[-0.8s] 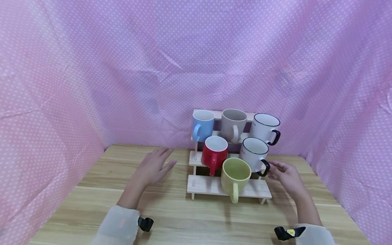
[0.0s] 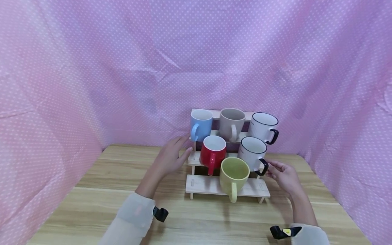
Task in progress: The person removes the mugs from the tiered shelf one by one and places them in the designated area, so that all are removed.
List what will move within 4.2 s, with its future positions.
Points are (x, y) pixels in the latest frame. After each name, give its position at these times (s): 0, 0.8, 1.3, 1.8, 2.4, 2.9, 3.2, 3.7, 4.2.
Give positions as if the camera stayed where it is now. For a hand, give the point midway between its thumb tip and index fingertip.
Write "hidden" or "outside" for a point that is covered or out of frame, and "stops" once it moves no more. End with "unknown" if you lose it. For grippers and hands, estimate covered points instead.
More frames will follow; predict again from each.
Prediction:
light blue mug: (201, 125) (201, 125) (201, 126) (201, 126) (201, 126) (195, 125) (186, 124) (165, 125) (149, 133)
left hand: (190, 142) (196, 133) (194, 130) (194, 130) (193, 130) (187, 130) (178, 130) (156, 131) (140, 137)

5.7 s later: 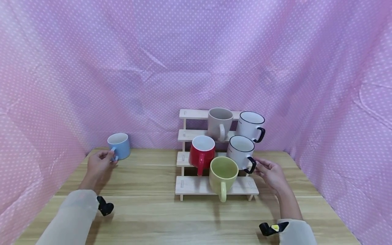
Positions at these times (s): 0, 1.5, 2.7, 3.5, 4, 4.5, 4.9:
left hand: (109, 154) (124, 132) (182, 127) (209, 138) (219, 139) (222, 137) (223, 137)

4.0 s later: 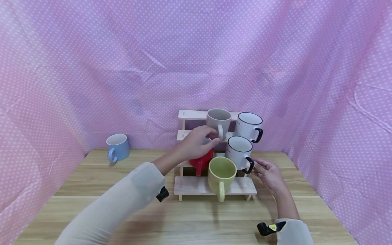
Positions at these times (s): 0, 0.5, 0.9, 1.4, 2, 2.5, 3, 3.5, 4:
gray-beige mug: (218, 125) (218, 125) (218, 125) (218, 124) (218, 124) (218, 124) (218, 125) (217, 121) (207, 116)
left hand: (217, 139) (221, 137) (221, 137) (222, 137) (224, 134) (222, 129) (218, 129) (216, 127) (204, 122)

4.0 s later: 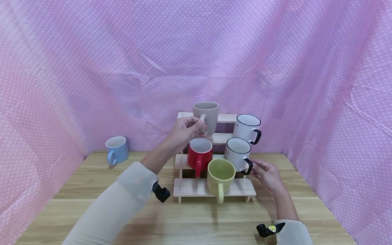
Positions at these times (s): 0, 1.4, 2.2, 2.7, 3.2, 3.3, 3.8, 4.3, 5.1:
gray-beige mug: (206, 118) (156, 118) (146, 138) (142, 150) (139, 152) (139, 152) (136, 150) stops
left hand: (203, 123) (151, 125) (140, 145) (137, 156) (133, 160) (133, 160) (131, 159) stops

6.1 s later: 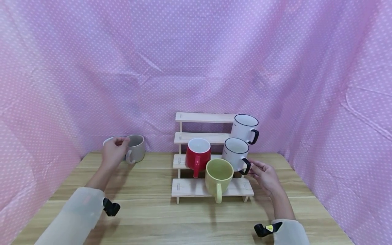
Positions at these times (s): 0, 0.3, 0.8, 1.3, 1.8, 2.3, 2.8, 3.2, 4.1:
left hand: (124, 140) (136, 135) (160, 129) (188, 130) (206, 127) (225, 129) (241, 131) (251, 132) (260, 134)

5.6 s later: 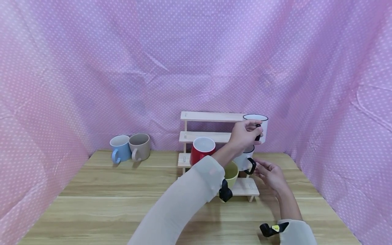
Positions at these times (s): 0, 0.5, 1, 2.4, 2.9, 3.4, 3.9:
white mug with black rim and handle: (255, 129) (257, 125) (251, 118) (190, 107) (169, 106) (158, 112) (158, 124)
left hand: (263, 126) (261, 122) (254, 117) (186, 107) (165, 106) (154, 111) (154, 124)

